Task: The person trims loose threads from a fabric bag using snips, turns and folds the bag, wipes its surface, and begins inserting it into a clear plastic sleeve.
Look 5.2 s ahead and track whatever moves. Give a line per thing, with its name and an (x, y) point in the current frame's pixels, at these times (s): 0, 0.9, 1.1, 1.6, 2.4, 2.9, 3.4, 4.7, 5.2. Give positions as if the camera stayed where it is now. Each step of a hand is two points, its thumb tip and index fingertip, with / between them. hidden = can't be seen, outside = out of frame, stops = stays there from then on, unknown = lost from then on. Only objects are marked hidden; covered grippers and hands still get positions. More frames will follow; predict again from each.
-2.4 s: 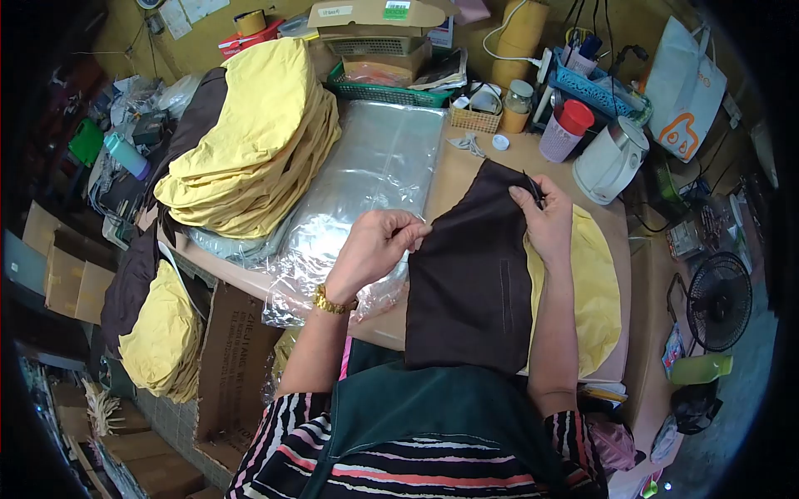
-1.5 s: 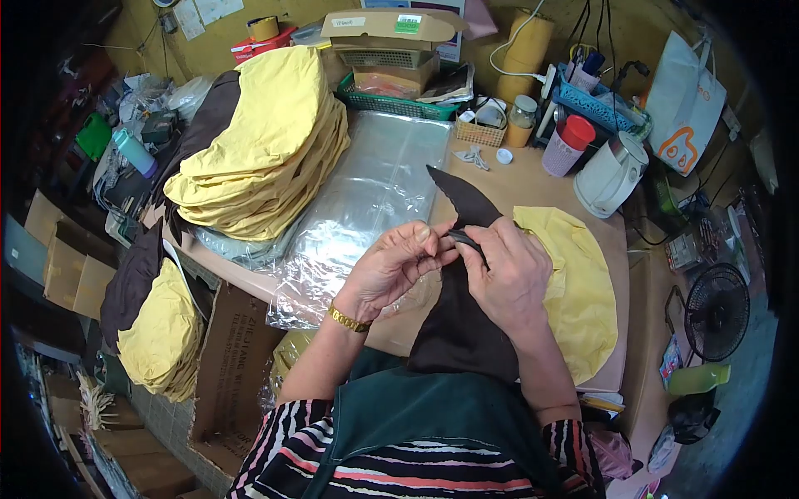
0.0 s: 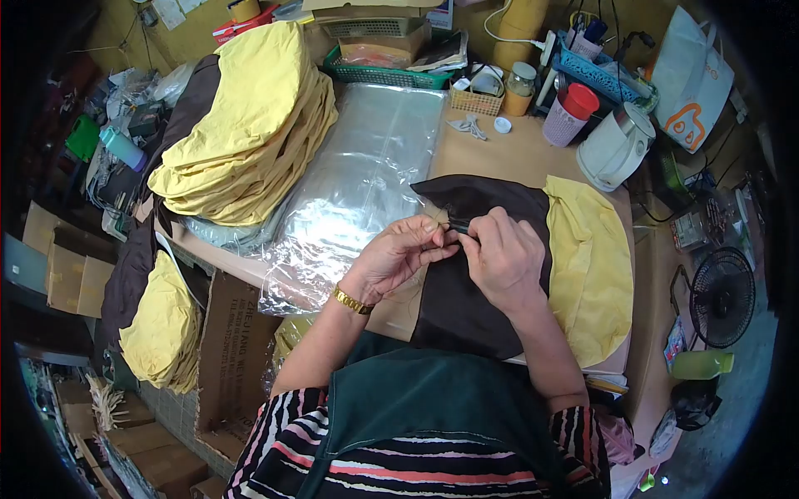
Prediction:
yellow fabric bag with dark brown lining: (524, 264) (521, 251) (528, 250) (532, 257) (541, 259) (545, 261) (535, 269) (529, 262) (536, 263)
black thread snips: (458, 225) (525, 192) (541, 204) (542, 204) (520, 207) (498, 210) (498, 186) (531, 178) (496, 237)
left hand: (432, 225)/(436, 239) (458, 198)/(442, 190) (421, 198)/(414, 209) (488, 190)/(470, 178) (456, 187)/(461, 193) (459, 194)/(464, 202) (460, 206)/(464, 214) (374, 280)/(370, 282) (453, 263)/(441, 261)
right hand: (468, 237)/(478, 234) (509, 186)/(515, 191) (533, 192)/(536, 199) (536, 193)/(538, 200) (511, 197)/(523, 187) (496, 215)/(512, 207) (478, 193)/(480, 193) (526, 178)/(535, 183) (483, 233)/(499, 229)

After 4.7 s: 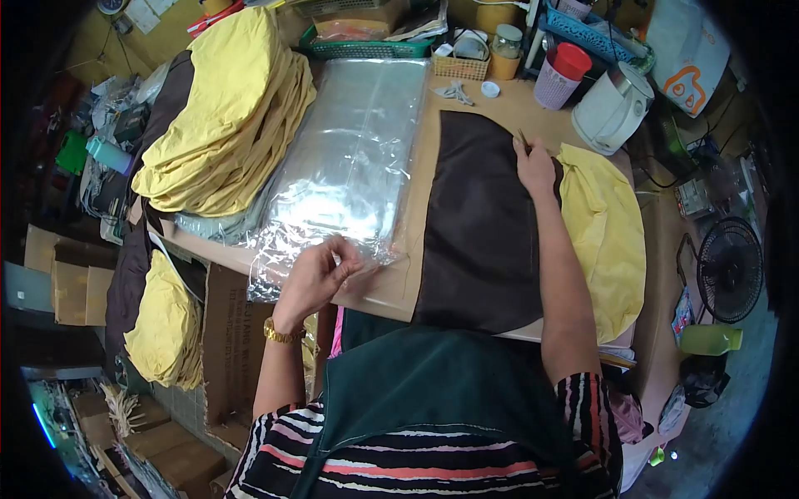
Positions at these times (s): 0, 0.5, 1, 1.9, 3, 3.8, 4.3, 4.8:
yellow fabric bag with dark brown lining: (527, 231) (534, 232) (534, 229) (523, 224) (525, 222) (527, 217) (521, 214) (530, 214)
black thread snips: (523, 142) (488, 205) (490, 199) (444, 237) (480, 217) (489, 211) (449, 225) (456, 232)
left hand: (357, 259)/(354, 261) (442, 236)/(431, 233) (443, 212)/(435, 215) (406, 229)/(408, 253) (396, 223)/(397, 242) (426, 215)/(437, 218) (427, 220)/(431, 228) (448, 251)/(440, 241)
right hand: (518, 143)/(528, 147) (474, 202)/(490, 197) (481, 193)/(492, 193) (445, 244)/(452, 230) (463, 213)/(481, 199) (471, 204)/(484, 198) (451, 231)/(456, 221) (473, 181)/(489, 169)

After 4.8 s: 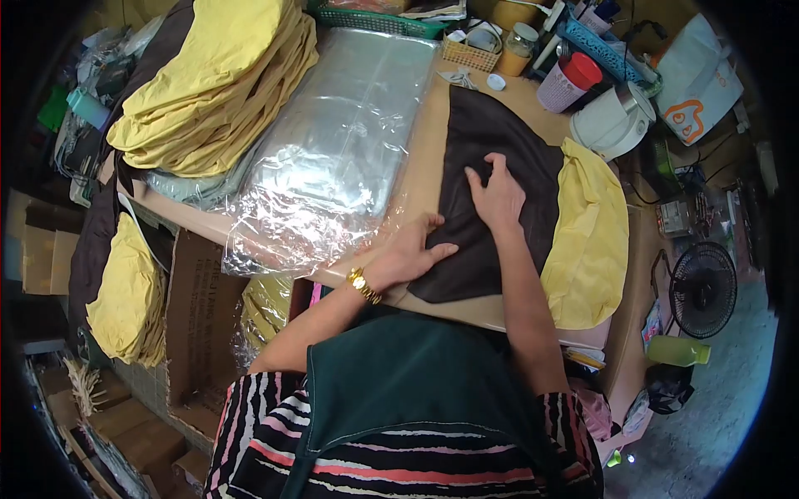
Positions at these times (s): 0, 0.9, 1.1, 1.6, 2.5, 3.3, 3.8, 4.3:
yellow fabric bag with dark brown lining: (524, 210) (522, 203) (524, 203) (533, 202) (532, 203) (511, 219) (502, 220) (345, 0)
black thread snips: (458, 217) (464, 230) hidden hidden (426, 231) hidden hidden (532, 130)
left hand: (444, 236)/(435, 225) (413, 265)/(407, 255) (410, 255)/(403, 243) (425, 228)/(438, 220) (408, 222)/(421, 222) (299, 206)/(287, 194) (384, 303)/(362, 313) unknown
right hand: (473, 168)/(491, 160) (438, 230)/(445, 217) (426, 244)/(429, 236) (445, 220)/(453, 221) (439, 242)/(442, 227) (479, 225)/(481, 196) (469, 105)/(487, 91) unknown

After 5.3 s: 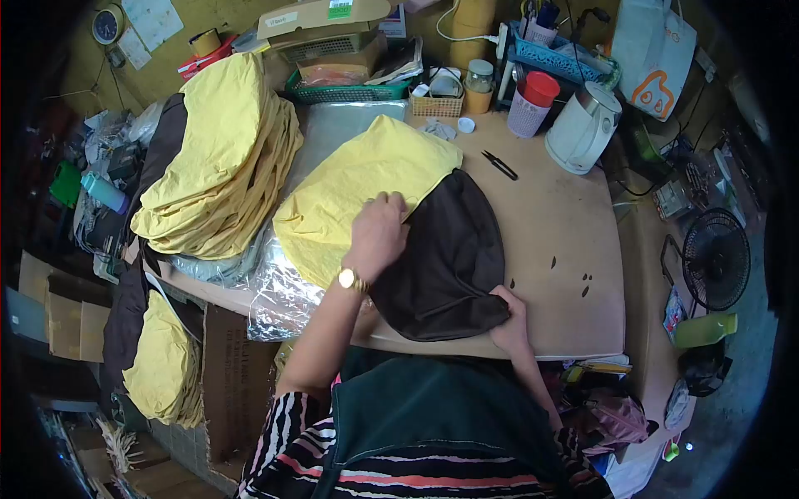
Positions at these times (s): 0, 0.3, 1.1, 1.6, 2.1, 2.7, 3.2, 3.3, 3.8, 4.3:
yellow fabric bag with dark brown lining: (399, 225) (400, 225) (423, 246) (456, 266) (465, 274) (429, 200) (458, 161) (464, 163) (368, 217) (438, 166)
left hand: (404, 223)/(400, 209) (390, 230)/(384, 217) (397, 218)/(392, 213) (419, 239)/(439, 228) (434, 242)/(431, 240) (474, 291)/(501, 273) (477, 329)/(481, 331) (471, 335)/(482, 333) (379, 190)/(382, 151) (481, 312)/(537, 275)
right hand: (479, 311)/(488, 303) (475, 312)/(487, 306) (460, 334)/(465, 320) (432, 279)/(435, 259) (441, 292)/(438, 285) (424, 241)/(418, 227) (426, 191)/(420, 183) (424, 191)/(417, 183) (410, 229)/(405, 219) (440, 204)/(434, 194)

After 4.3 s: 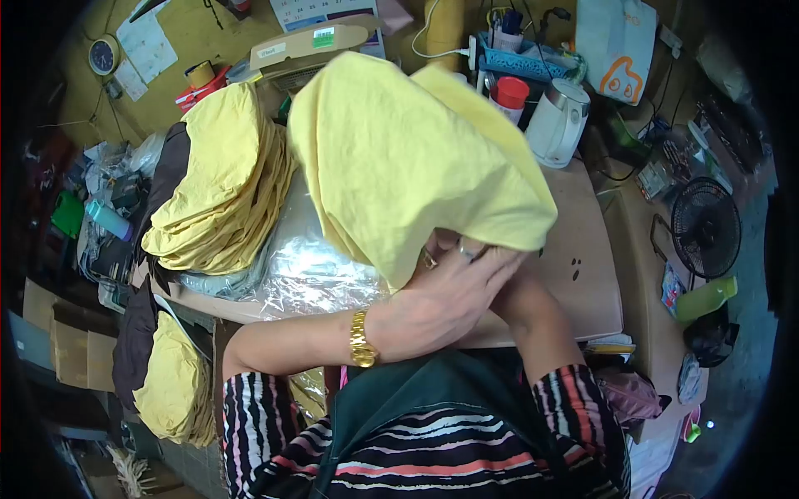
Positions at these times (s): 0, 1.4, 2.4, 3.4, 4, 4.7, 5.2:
yellow fabric bag with dark brown lining: (412, 162) (419, 264) (417, 235) (406, 228) (405, 228) (428, 233) (423, 234)
left hand: (464, 284)/(508, 243) (329, 263)/(330, 253) (407, 268)/(426, 269) (388, 310)/(382, 306) (352, 294)/(346, 285) (368, 290)/(361, 283) (373, 296)/(366, 286)
right hand: (423, 202)/(418, 195) (486, 263)/(497, 249) (450, 294)/(447, 283) (412, 281)/(416, 280) (405, 325)/(406, 318) (524, 257)/(530, 241) (480, 276)/(480, 266)

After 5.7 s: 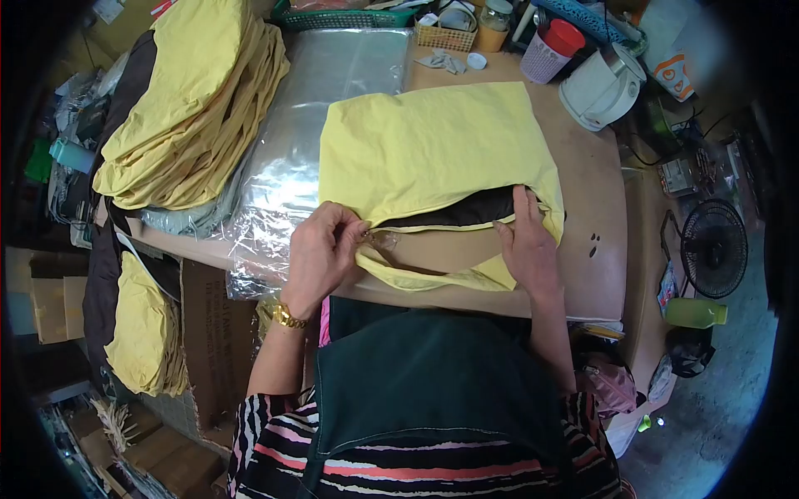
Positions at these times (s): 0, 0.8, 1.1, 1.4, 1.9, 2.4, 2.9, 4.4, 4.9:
yellow fabric bag with dark brown lining: (437, 172) (441, 171) (443, 171) (472, 164) (484, 164) (490, 178) (465, 180) stops
small grey wiping cloth: (442, 61) (442, 61) (442, 61) (442, 61) (442, 61) (442, 61) (442, 61) (480, 56) (490, 101)
left hand: (365, 225)/(354, 228) (446, 228)/(452, 204) (464, 186)/(465, 167) (440, 242)/(449, 228) (416, 239)/(407, 234) (401, 257)/(393, 258) (328, 167)/(312, 129) (443, 239)/(460, 185) (453, 202)/(455, 159)
right hand: (503, 227)/(518, 187) (442, 261)/(442, 229) (441, 268)/(435, 231) (488, 243)/(480, 212) (426, 237)/(433, 219) (477, 225)/(476, 218) (591, 179)/(585, 172) (472, 48)/(475, 48) (480, 94)/(482, 87)

